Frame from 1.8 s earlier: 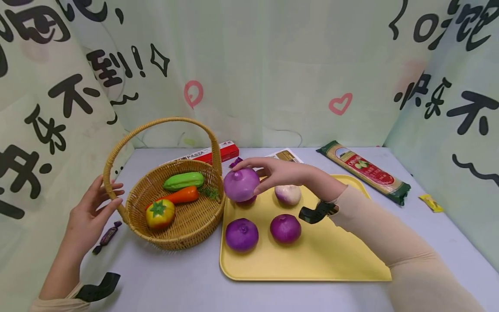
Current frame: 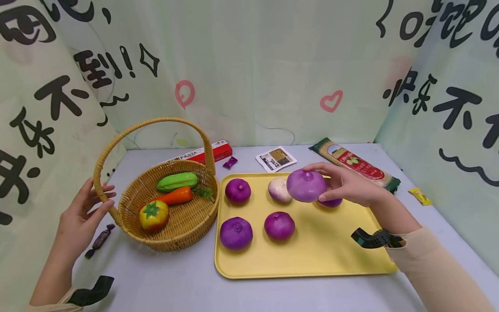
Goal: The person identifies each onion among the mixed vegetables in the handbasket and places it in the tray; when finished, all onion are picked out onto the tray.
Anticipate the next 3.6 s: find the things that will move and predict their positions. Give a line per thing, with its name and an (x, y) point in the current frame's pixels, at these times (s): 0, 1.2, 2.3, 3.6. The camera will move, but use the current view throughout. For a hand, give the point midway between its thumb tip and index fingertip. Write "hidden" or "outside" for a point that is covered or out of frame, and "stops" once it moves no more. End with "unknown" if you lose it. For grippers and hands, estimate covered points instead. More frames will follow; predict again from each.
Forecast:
light purple onion: (306, 185) (344, 213) (342, 228) (343, 228)
right hand: (316, 183) (351, 210) (351, 223) unknown

